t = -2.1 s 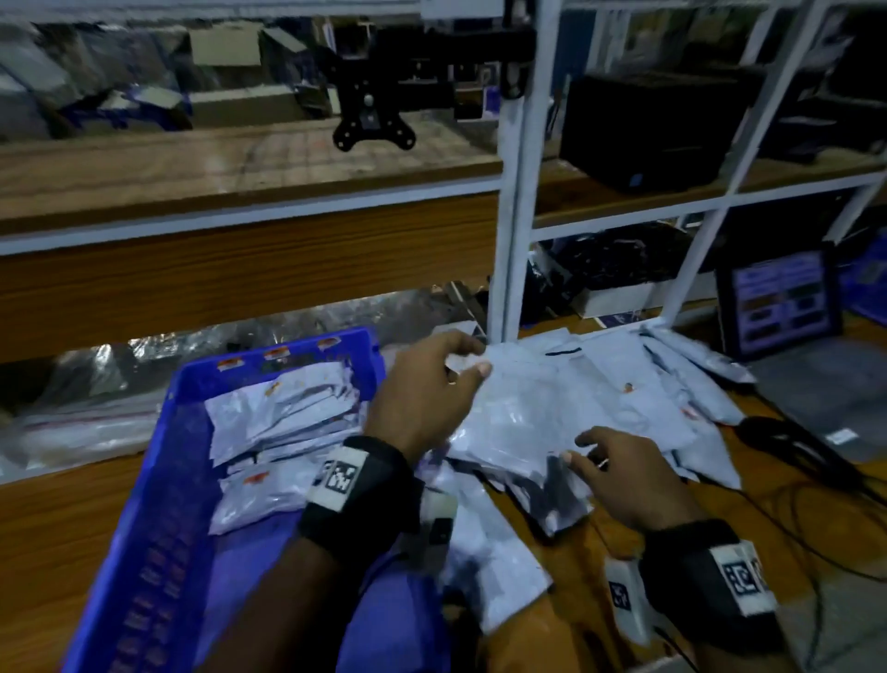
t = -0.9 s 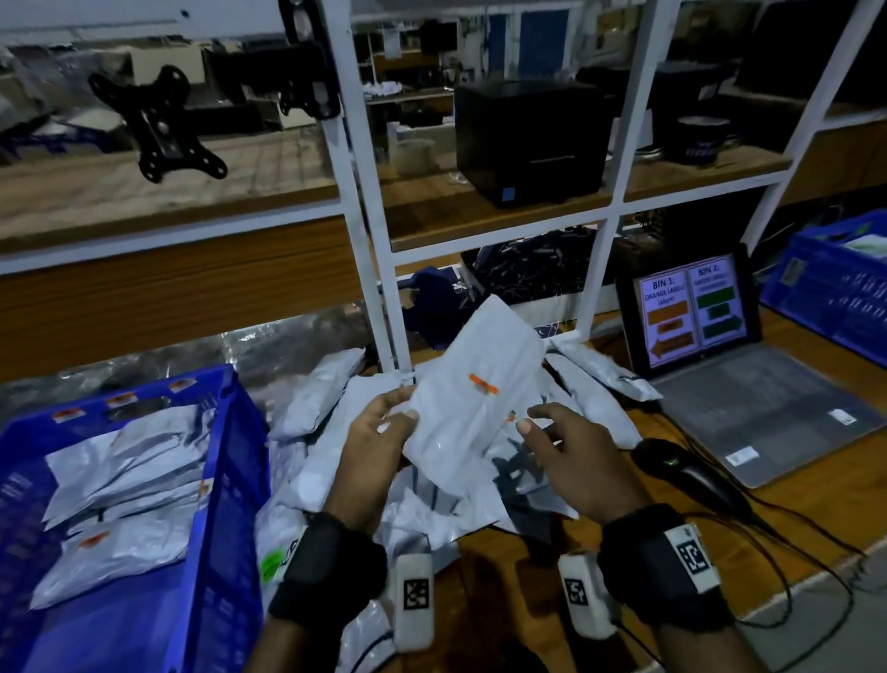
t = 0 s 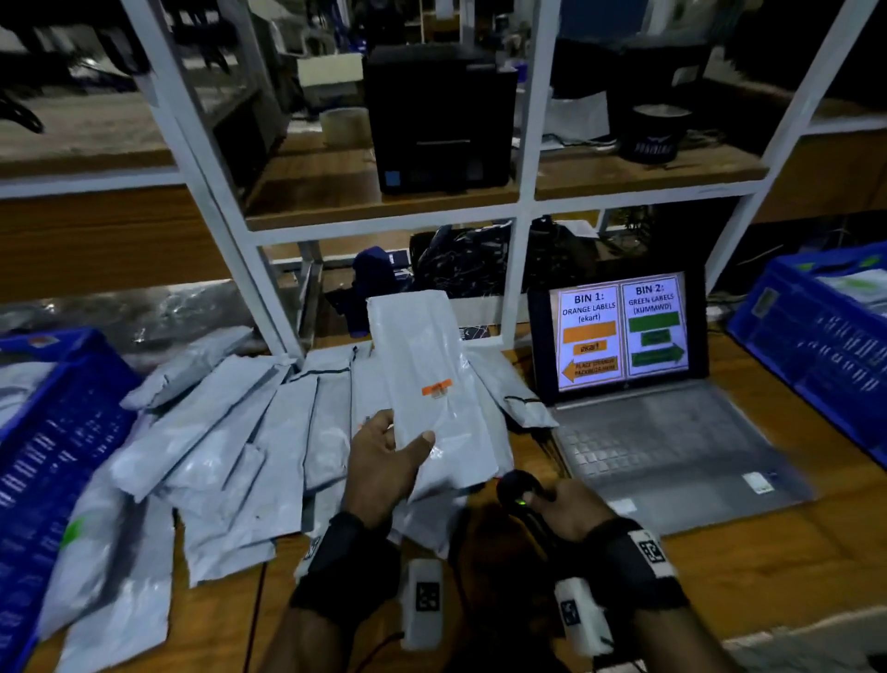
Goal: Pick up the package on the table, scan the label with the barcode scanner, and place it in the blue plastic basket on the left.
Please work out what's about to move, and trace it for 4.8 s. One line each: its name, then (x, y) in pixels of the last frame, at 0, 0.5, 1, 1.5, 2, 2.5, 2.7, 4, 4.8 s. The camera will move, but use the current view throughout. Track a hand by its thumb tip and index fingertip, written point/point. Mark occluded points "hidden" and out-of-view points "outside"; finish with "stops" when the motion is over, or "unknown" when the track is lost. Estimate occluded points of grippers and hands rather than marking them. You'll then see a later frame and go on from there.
white flat package with orange label: (431, 391) (431, 405) (431, 430) (436, 437) (425, 430) (421, 437) (429, 434) outside outside
black handheld barcode scanner: (529, 506) (559, 447) (514, 471) (510, 481) (550, 476) (552, 512) (559, 515) hidden hidden
left hand: (427, 434)/(421, 416) (445, 452)/(432, 435) (449, 477)/(433, 459) (452, 484)/(436, 463) (441, 478)/(422, 459) (441, 486)/(417, 460) (446, 482)/(424, 458) outside outside
right hand: (522, 495)/(540, 516) (556, 438)/(558, 471) (517, 461)/(517, 490) (513, 469)/(507, 491) (536, 474)/(546, 492) (544, 547)/(545, 517) (548, 542)/(552, 516) (60, 475)/(17, 467) outside

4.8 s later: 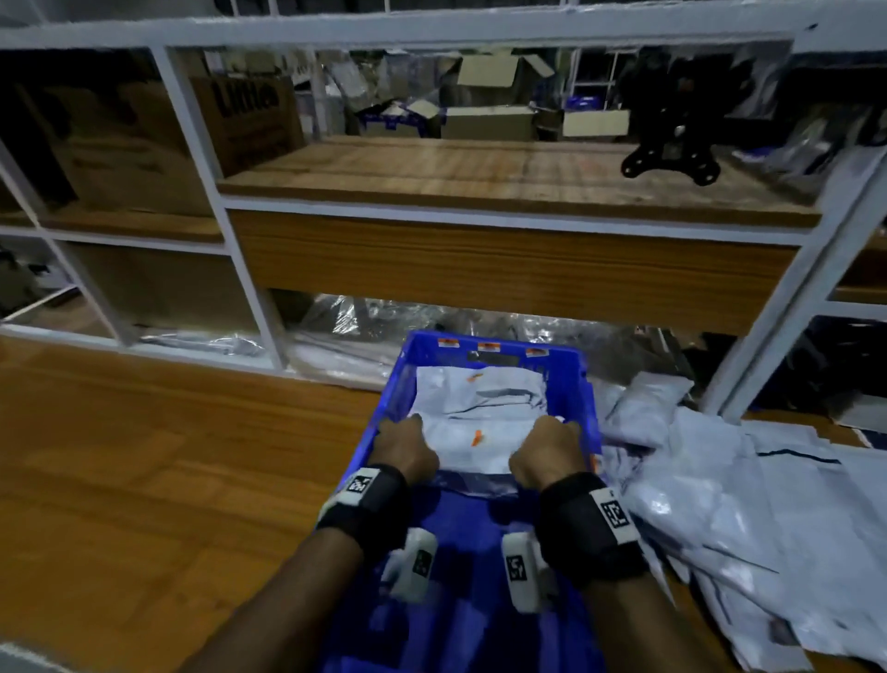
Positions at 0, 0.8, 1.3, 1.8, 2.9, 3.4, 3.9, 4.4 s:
white flat package with orange label: (478, 444) (473, 458) stops
white package with black stripe and orange label: (686, 472) (686, 472) (686, 472) (686, 472) (686, 472) (711, 463) (756, 472) (829, 504)
left hand: (428, 457)/(420, 435) (432, 493)/(421, 432) (440, 494)/(434, 441) (443, 462)/(451, 422) (754, 539)/(688, 491) (717, 522)/(700, 486) (743, 492)/(750, 467) (830, 546)/(832, 505)
right hand: (524, 453)/(529, 439) (516, 493)/(523, 481) (497, 475)/(515, 472) (507, 432)/(534, 428) (828, 591)/(824, 590) (879, 584)/(827, 586) (876, 534)/(856, 541) outside

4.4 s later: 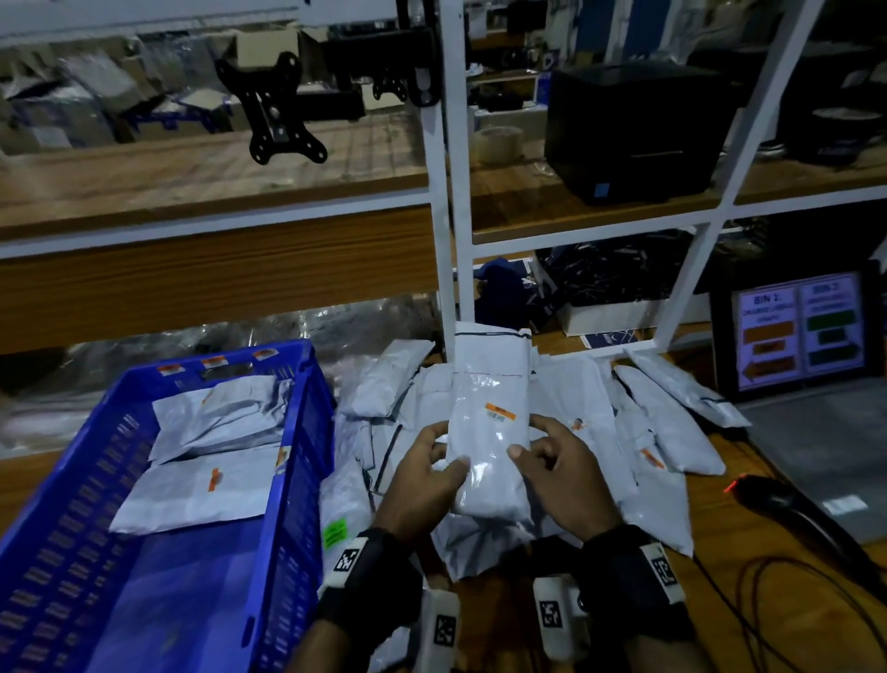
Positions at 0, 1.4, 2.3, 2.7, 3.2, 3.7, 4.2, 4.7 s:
white package with black stripe and orange label: (491, 420) (666, 410) (652, 408) (657, 408) (658, 409) (659, 413) (640, 436) (472, 453)
black handheld barcode scanner: (790, 513) (813, 473) (820, 447) (822, 447) (831, 445) (827, 479) (818, 491) outside
left hand: (464, 462)/(464, 428) (695, 444)/(681, 435) (700, 445)/(672, 445) (711, 442)/(680, 451) (701, 448)/(675, 449) (699, 449)/(665, 439) (683, 461)/(612, 436) (525, 471)/(440, 456)
right hand: (512, 446)/(520, 419) (795, 465)/(804, 478) (785, 434)/(776, 454) (780, 435)/(772, 453) (783, 434)/(775, 450) (774, 477)/(783, 486) (781, 477)/(791, 473) (553, 471)/(552, 396)

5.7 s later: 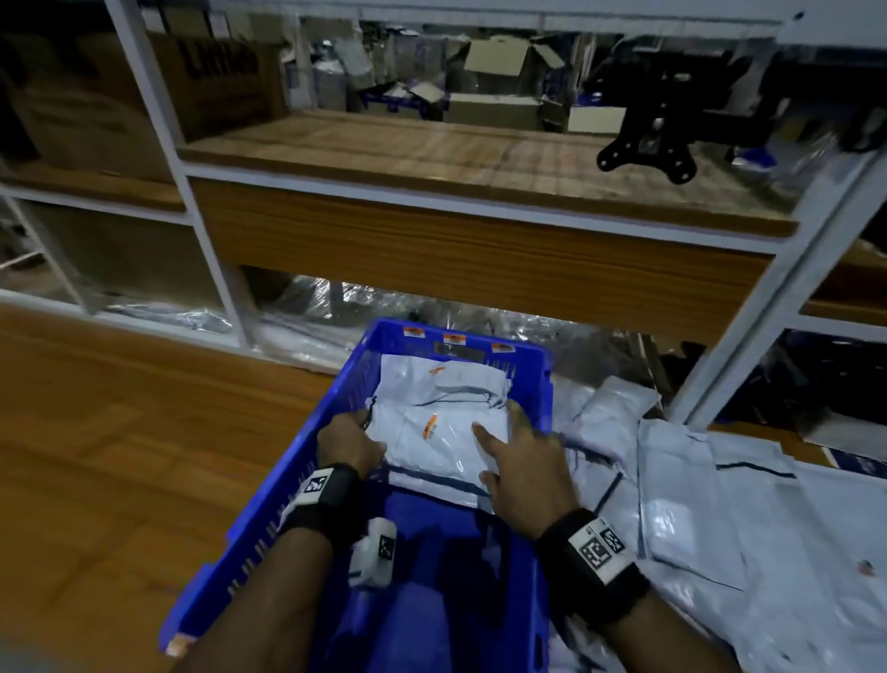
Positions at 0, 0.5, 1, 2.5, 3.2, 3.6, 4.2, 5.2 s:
long white package with orange label: hidden hidden hidden hidden hidden (779, 612) outside outside
puffy white package with orange label: hidden hidden hidden hidden hidden (691, 490) (635, 553) (635, 553)
left hand: (383, 447)/(374, 419) (370, 445)/(368, 436) (425, 475)/(416, 420) (492, 369)/(497, 337) (862, 509)/(854, 462) (772, 498)/(805, 460) outside outside
right hand: (489, 502)/(485, 444) (477, 496)/(473, 441) (479, 473)/(477, 449) (581, 470)/(578, 447) (711, 627)/(719, 574) (796, 591)/(773, 563) outside outside

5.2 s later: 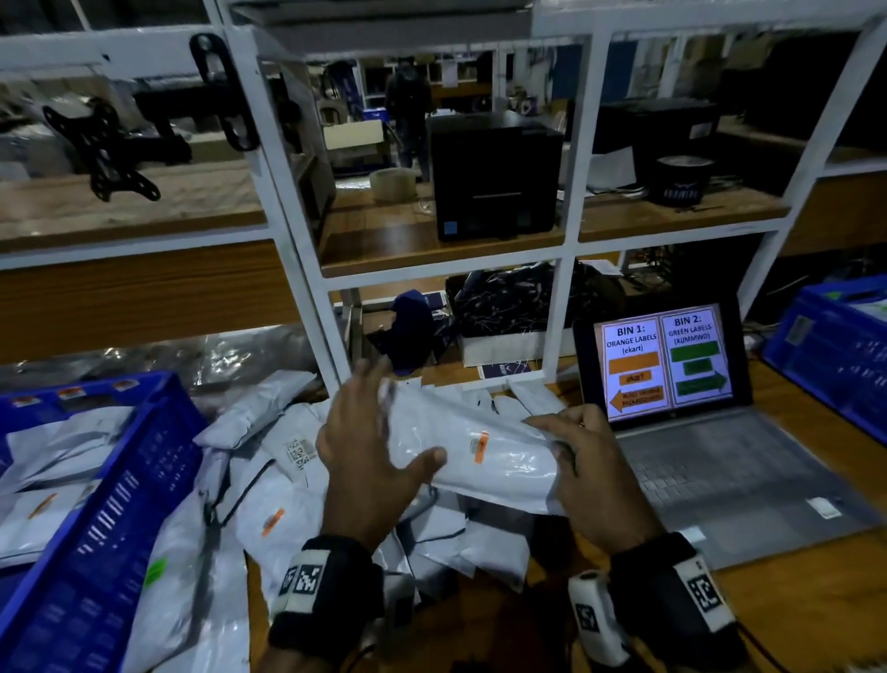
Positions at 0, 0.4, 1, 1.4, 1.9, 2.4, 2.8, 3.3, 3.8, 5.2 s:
long white package with orange label: (468, 448) (490, 489) (473, 468) (464, 459) (456, 452) (444, 448) (443, 449) (439, 450) (442, 447) (451, 445)
black handheld barcode scanner: hidden hidden (603, 524) (614, 525) (559, 464) (494, 486) (488, 486) (484, 484) (481, 485) (487, 476)
left hand: (446, 450)/(387, 366) (461, 477)/(455, 449) (461, 475)/(451, 462) (458, 475)/(453, 461) (459, 467)/(453, 456) (452, 461)/(448, 457) (449, 463)/(451, 462) (445, 462)/(449, 466) (447, 460)/(451, 472) (457, 453)/(458, 458)
right hand: (558, 451)/(524, 421) (555, 440)/(551, 385) (600, 504)/(614, 508) (616, 538)/(627, 539) (559, 457)/(559, 493) (500, 476)/(499, 510) (494, 478)/(491, 507) (488, 474)/(484, 501) (488, 474)/(484, 504) (492, 467)/(489, 493)

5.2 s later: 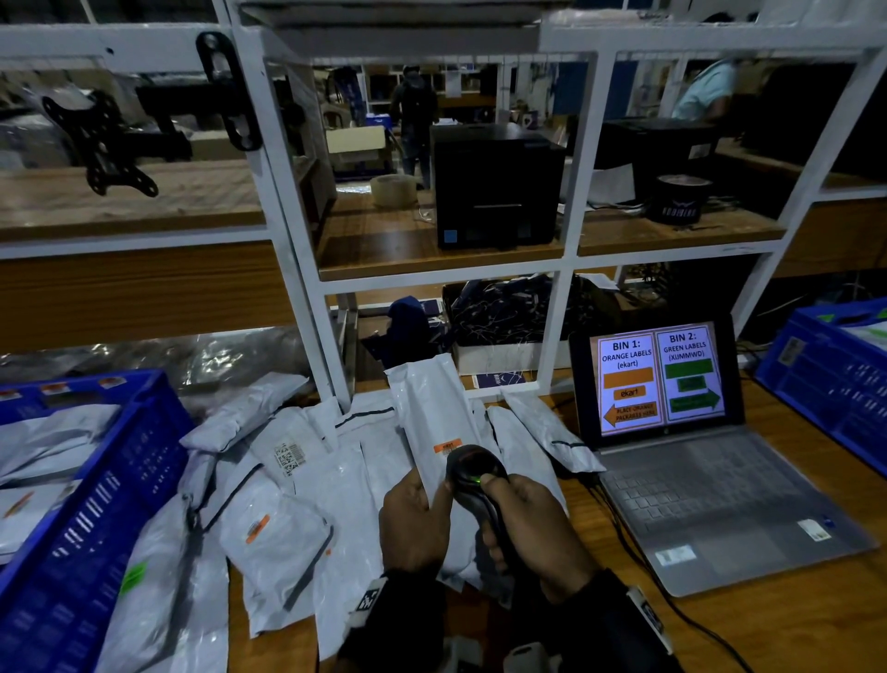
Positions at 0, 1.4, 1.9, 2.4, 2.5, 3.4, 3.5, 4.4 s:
black handheld barcode scanner: (480, 488) (495, 485) (467, 484) (461, 484) (462, 486) (473, 489) stops
right hand: (485, 479)/(481, 506) (503, 476)/(489, 498) (476, 475)/(460, 486) (469, 475)/(454, 489) (470, 475)/(455, 490) (481, 479)/(470, 509) (482, 480)/(472, 511) (483, 484)/(481, 508)

